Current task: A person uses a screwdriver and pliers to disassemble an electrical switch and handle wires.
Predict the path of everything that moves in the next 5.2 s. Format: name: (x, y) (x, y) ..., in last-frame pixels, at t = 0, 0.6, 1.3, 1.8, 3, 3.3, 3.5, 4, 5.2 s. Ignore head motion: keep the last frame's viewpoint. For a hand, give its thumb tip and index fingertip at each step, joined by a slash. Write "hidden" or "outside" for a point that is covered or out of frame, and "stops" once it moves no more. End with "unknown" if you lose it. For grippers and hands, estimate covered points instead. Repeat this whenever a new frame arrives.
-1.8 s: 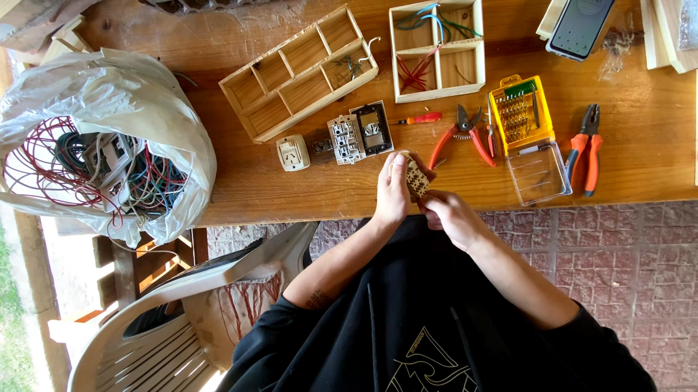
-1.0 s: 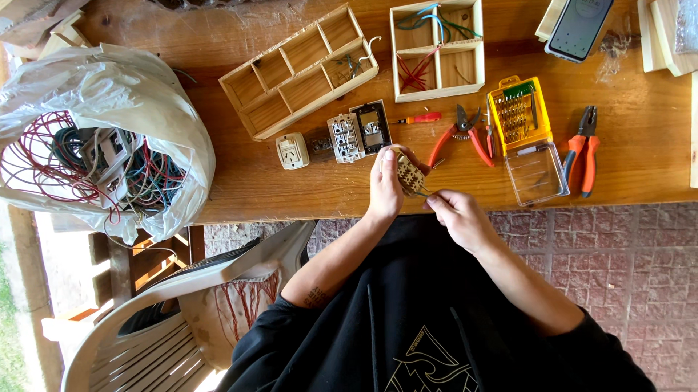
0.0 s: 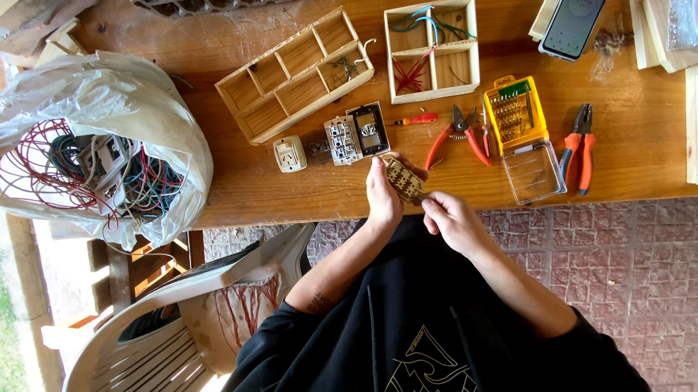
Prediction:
beige electrical switch block with wire stubs: (404, 180) (403, 179) (394, 167) (358, 133) (392, 141) (399, 145) (401, 146) stops
red-handled screwdriver: (418, 119) (418, 119) (418, 119) (418, 119) (446, 164) (430, 170) (426, 170) (426, 166) (420, 160)
left hand: (376, 159)/(401, 156) (374, 162)/(398, 158) (364, 146)/(389, 144) (335, 120)/(352, 108) (373, 131)/(390, 107) (381, 133)/(400, 109) (385, 133)/(403, 110) (391, 129)/(411, 108) (388, 127)/(407, 108)
right hand: (427, 200)/(419, 214) (422, 201)/(409, 205) (417, 189)/(406, 200) (484, 149)/(494, 146) (465, 177)/(467, 158) (440, 183)/(441, 165) (436, 180)/(430, 162) (442, 174)/(431, 162) (430, 173)/(427, 163)

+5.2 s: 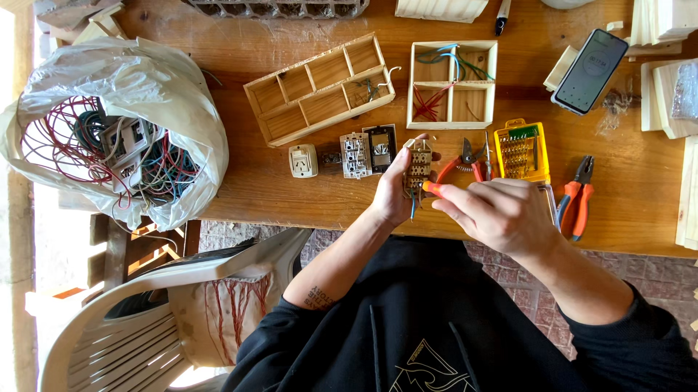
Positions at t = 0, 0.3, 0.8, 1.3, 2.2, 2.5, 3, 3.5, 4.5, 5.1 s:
red-handled screwdriver: (434, 188) (434, 190) (435, 185) (432, 185) (425, 190) (417, 187) (425, 181) (430, 187) stops
right hand: (441, 202)/(440, 192) (442, 200)/(443, 189) (439, 191)/(438, 188) (434, 194)/(436, 186) (426, 188)/(461, 207) (424, 197)/(418, 181) (430, 187)/(430, 177) (437, 194)/(438, 181) (441, 196)/(456, 201) (440, 193)/(437, 188)

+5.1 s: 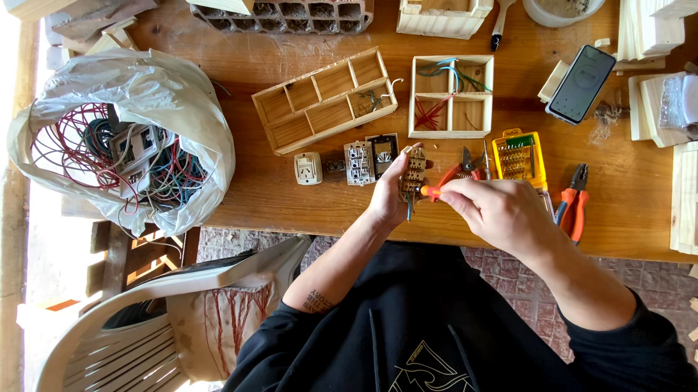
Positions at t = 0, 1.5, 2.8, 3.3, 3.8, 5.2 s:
beige electrical switch block with wire stubs: (413, 174) (417, 177) (424, 181) (418, 173) (423, 172) (431, 168)
red-handled screwdriver: (434, 192) (442, 197) (452, 210) (454, 208) (456, 202) (463, 185)
left hand: (403, 154)/(420, 144) (408, 156)/(425, 145) (418, 162)/(429, 147) (411, 158)/(419, 139) (414, 161)/(421, 140) (422, 151)/(436, 134)
right hand: (448, 193)/(445, 189) (441, 208)/(442, 190) (449, 220)/(459, 209) (451, 216)/(466, 197) (457, 201)/(478, 209) (464, 192)/(466, 183)

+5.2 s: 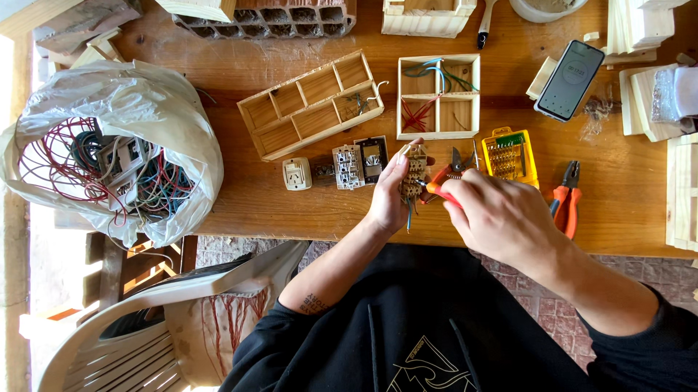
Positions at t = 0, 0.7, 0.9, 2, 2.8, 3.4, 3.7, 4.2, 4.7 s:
beige electrical switch block with wire stubs: (414, 174) (412, 180) (415, 182) (416, 194) (412, 193) (410, 186) stops
red-handled screwdriver: (443, 193) (442, 200) (437, 202) (424, 192) (417, 202) (412, 199) (413, 197) stops
left hand: (404, 158)/(419, 139) (402, 165)/(418, 147) (405, 165)/(421, 149) (409, 175)/(429, 170) (405, 173)/(426, 167) (399, 167)/(421, 156) (400, 165)/(423, 154) stops
right hand: (443, 199)/(445, 190) (444, 205)/(455, 202) (435, 210)/(449, 204) (423, 188)/(433, 181) (422, 209)/(419, 203) (420, 216)/(414, 218) (416, 206)/(415, 203) (424, 196)/(423, 194) (422, 198)/(414, 192)

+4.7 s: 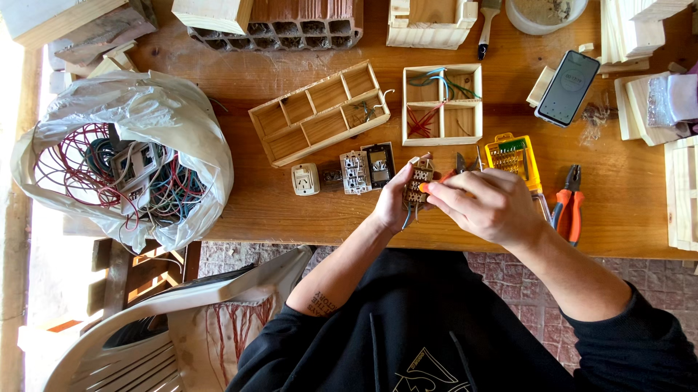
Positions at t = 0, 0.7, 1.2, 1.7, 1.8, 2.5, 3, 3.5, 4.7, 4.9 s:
red-handled screwdriver: (429, 188) (429, 189) (427, 189) (441, 192) (443, 192) (454, 184) (453, 183) (443, 176) (443, 183) (442, 183)
right hand: (434, 194)/(426, 187) (436, 195)/(433, 199) (430, 195)/(428, 194) (429, 201)/(452, 190) (432, 197)/(459, 189) (455, 175)/(458, 177) (452, 174)/(455, 180) (444, 176)/(453, 169) (442, 182)/(447, 179) (440, 184)/(444, 182)

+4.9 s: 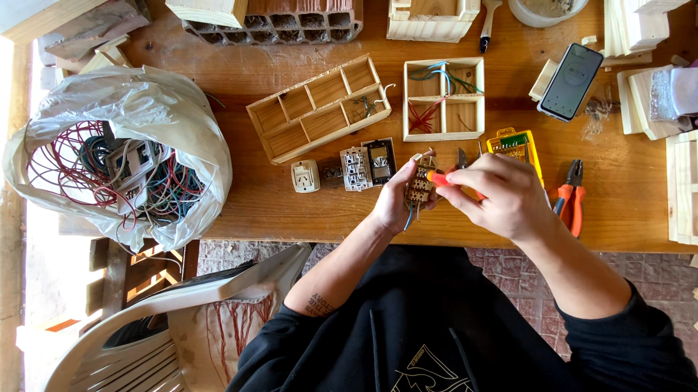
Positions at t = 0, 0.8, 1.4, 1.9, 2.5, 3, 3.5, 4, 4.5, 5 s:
red-handled screwdriver: (447, 182) (449, 176) (443, 180) (448, 186) (455, 200) (452, 184) stops
left hand: (413, 162)/(433, 154) (414, 163)/(434, 153) (412, 162)/(432, 153) (413, 165)/(430, 155) (418, 171)/(434, 161) (411, 167)/(425, 154) (396, 167)/(415, 151) (402, 170)/(417, 149) (406, 173)/(418, 154) (401, 168)/(414, 149)
right hand: (445, 183)/(450, 180) (447, 180)/(454, 179) (448, 192)/(447, 178) (452, 182)/(483, 197) (446, 208)/(447, 199) (457, 187)/(459, 178) (463, 197)/(465, 186) (459, 193)/(464, 182) (456, 189)/(458, 187) (455, 192)/(457, 181)

